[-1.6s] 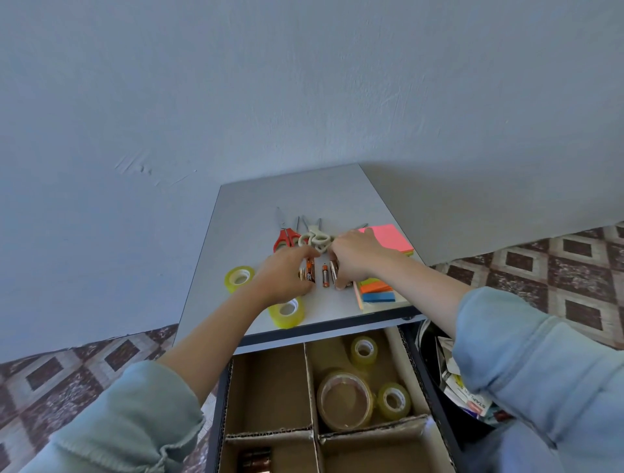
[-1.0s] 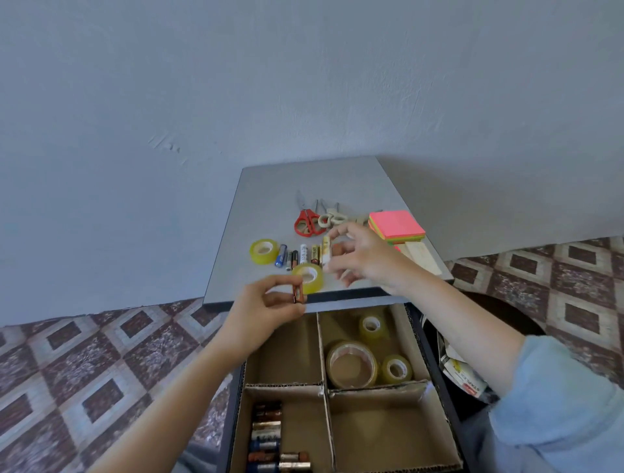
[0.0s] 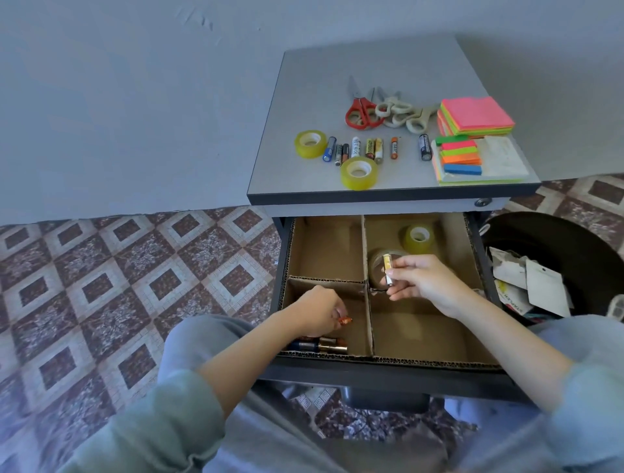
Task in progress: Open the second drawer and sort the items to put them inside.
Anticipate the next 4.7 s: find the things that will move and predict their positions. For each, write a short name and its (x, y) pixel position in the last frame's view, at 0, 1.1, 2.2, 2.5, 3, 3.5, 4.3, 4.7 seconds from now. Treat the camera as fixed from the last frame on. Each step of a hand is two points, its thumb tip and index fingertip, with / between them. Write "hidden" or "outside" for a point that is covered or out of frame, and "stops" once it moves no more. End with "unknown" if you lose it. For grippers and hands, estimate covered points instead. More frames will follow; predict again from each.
red-orange battery: (344, 320) (333, 333) stops
yellow and white battery: (388, 270) (390, 269) (327, 324) (325, 322) (327, 324) (336, 324) stops
left hand: (339, 321)/(346, 314) (337, 306)/(342, 310) (301, 257)/(291, 238) (302, 259)/(292, 238) (301, 259)/(292, 238) (311, 271)/(307, 261) (337, 143)/(334, 147) (347, 139)/(347, 139)
right hand: (385, 275)/(381, 274) (387, 274)/(381, 270) (339, 320)/(338, 326) (338, 319)/(338, 322) (341, 320)/(341, 324) (339, 278)/(339, 284) (423, 138)/(416, 140) (414, 154)/(424, 139)

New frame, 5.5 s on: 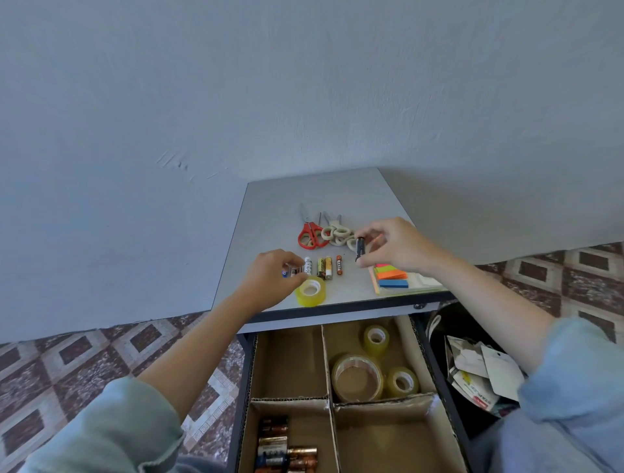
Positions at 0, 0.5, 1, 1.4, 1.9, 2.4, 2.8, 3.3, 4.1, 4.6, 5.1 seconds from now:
yellow and white battery: (329, 267) (329, 265) (328, 251) (289, 396) (283, 435) (307, 439) (312, 440) (303, 441) stops
black and silver battery: (360, 249) (406, 306) (390, 360) (363, 373) (336, 377) (335, 378) (336, 377) (326, 382) (311, 413) (302, 431) (302, 431)
left hand: (305, 269)/(303, 260) (328, 273)/(336, 247) (337, 263)/(335, 233) (294, 403)/(296, 383) (291, 437)/(290, 430) (300, 434)/(308, 428) (302, 431)/(316, 427) (265, 397)/(268, 378) (261, 395)/(259, 368) (261, 397)/(260, 371) (275, 315)/(272, 306)
right hand: (353, 265)/(349, 241) (404, 325)/(395, 292) (385, 358)/(372, 341) (357, 372)/(351, 359) (333, 377)/(326, 373) (332, 377)/(325, 373) (333, 377)/(326, 372) (322, 389)/(319, 385) (310, 426)/(304, 439) (300, 403)/(292, 410) (343, 302)/(341, 305)

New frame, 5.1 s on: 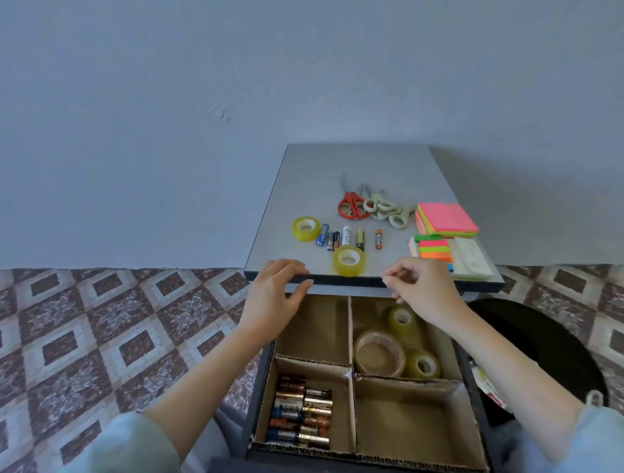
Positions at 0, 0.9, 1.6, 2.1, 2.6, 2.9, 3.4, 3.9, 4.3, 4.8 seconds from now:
green and black battery: (360, 239) (356, 232) (396, 317) (400, 319) (363, 350) (340, 372) (332, 375) (324, 378) (318, 380) (318, 380)
blue battery: (322, 234) (322, 234) (321, 238) (335, 205) (294, 347) (291, 366) (289, 365) (289, 365) (287, 371) hidden
left hand: (311, 277)/(308, 268) (311, 273)/(305, 256) (328, 216)/(320, 214) (336, 204)/(331, 207) (290, 352)/(298, 338) (286, 370)/(293, 359) (286, 368)/(293, 356) (287, 369)/(295, 356) (286, 372)/(292, 360) (298, 420)/(313, 412)
right hand: (383, 274)/(381, 278) (354, 231)/(369, 228) (391, 317)/(392, 321) (395, 319)/(396, 322) (366, 363)/(362, 354) (346, 374)/(339, 365) (327, 382)/(316, 381) (320, 412)/(316, 408) (327, 370)/(319, 372) (340, 351)/(333, 358)

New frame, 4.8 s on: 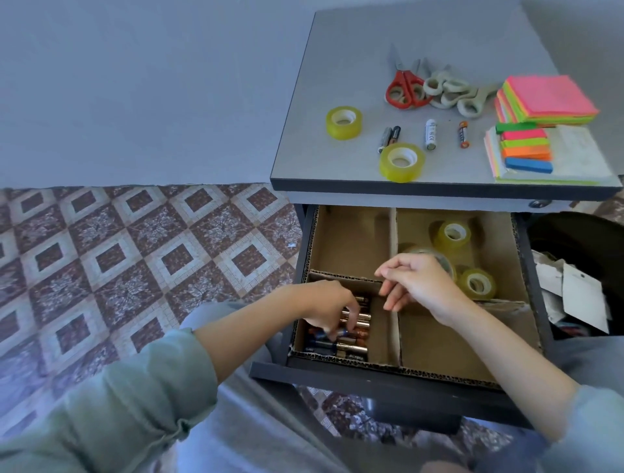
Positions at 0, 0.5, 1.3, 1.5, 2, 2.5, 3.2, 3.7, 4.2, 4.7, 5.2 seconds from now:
white battery: (431, 135) (431, 135) (431, 135) (431, 135) (431, 135) (461, 120) (506, 97) (489, 189) (411, 311) (418, 316) (388, 309)
slim grey battery: (384, 139) (384, 139) (384, 139) (384, 139) (384, 139) (384, 139) (383, 138) (379, 147) (333, 313) hidden hidden
left hand: (337, 335)/(351, 328) (331, 347)/(337, 344) (348, 317)/(365, 320) (371, 276)/(375, 277) (365, 181)/(371, 182) (360, 153)/(368, 156) (384, 149)/(400, 114) (385, 163)/(383, 126) (341, 324)/(343, 300) (323, 319)/(331, 323) (322, 321)/(324, 328)
right hand: (383, 271)/(376, 278) (381, 271)/(375, 279) (378, 271)/(375, 279) (373, 272)/(371, 278) (441, 140)/(434, 130) (427, 145)/(414, 108) (478, 123)/(472, 85) (466, 202)/(462, 183) (404, 314)/(400, 289) (409, 321)/(409, 307) (384, 319)/(380, 302)

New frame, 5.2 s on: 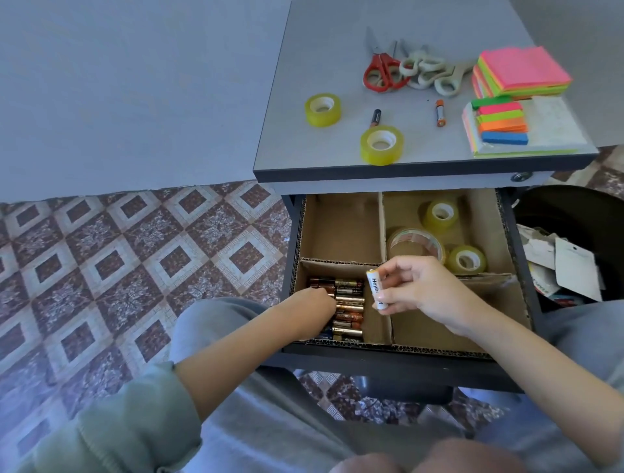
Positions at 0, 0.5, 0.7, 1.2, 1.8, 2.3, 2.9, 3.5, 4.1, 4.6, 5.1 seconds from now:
white battery: (376, 290) (328, 309) (314, 316) stops
slim black battery: (375, 118) (375, 118) (375, 118) (375, 118) (375, 118) (375, 118) (377, 116) (371, 105) (345, 196) hidden hidden
orange and silver battery: (440, 113) (440, 113) (440, 113) (440, 113) (440, 113) hidden hidden hidden (420, 161) (382, 269) (379, 272)
left hand: (316, 308)/(319, 315) (296, 276)/(300, 257) (298, 279)/(299, 247) (299, 277)/(301, 248) (316, 200)/(319, 201) (368, 97)/(362, 102) (388, 115)/(366, 123) (370, 104)/(360, 112) (342, 200)/(344, 198) (328, 303)/(338, 302) (318, 292)/(321, 299)
right hand: (374, 300)/(369, 284) (338, 310)/(336, 310) (327, 313)/(327, 311) (336, 314)/(314, 312) (372, 218)/(374, 222) (420, 107)/(414, 103) (417, 113)/(418, 105) (429, 99)/(420, 107) (410, 166)/(425, 183) (383, 277)/(381, 285) (379, 280)/(378, 284)

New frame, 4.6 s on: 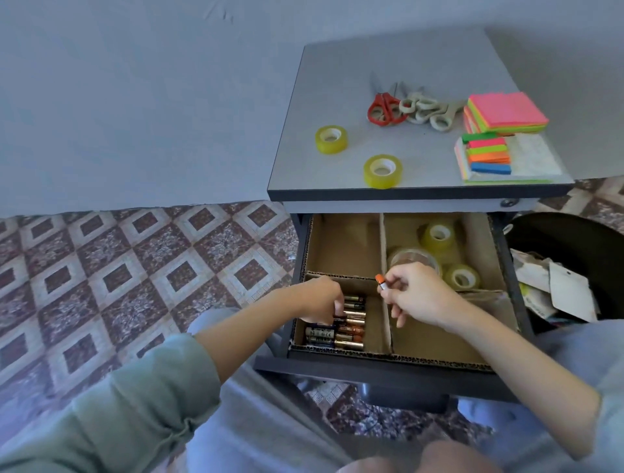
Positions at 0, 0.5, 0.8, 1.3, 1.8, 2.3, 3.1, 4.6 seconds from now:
orange and silver battery: (382, 283) (380, 285) (374, 291) (329, 316) hidden hidden hidden hidden
yellow tape roll: (331, 138) (331, 138) (331, 138) (331, 138) (331, 138) (331, 138) (331, 138) (423, 244)
yellow tape roll: (382, 171) (382, 171) (382, 171) (382, 171) (382, 171) (382, 171) (382, 174) (482, 265)
left hand: (331, 315)/(341, 315) (321, 305)/(324, 312) (319, 300)/(329, 308) (305, 280)/(304, 256) (307, 277)/(304, 253) (306, 280)/(304, 256) (326, 162)/(322, 145) (421, 249)/(422, 236)
right hand: (383, 290)/(382, 298) (380, 294)/(379, 297) (377, 302)/(375, 301) (339, 319)/(327, 316) (338, 314)/(323, 308) (330, 302)/(325, 308) (374, 184)/(378, 162) (476, 283)/(479, 269)

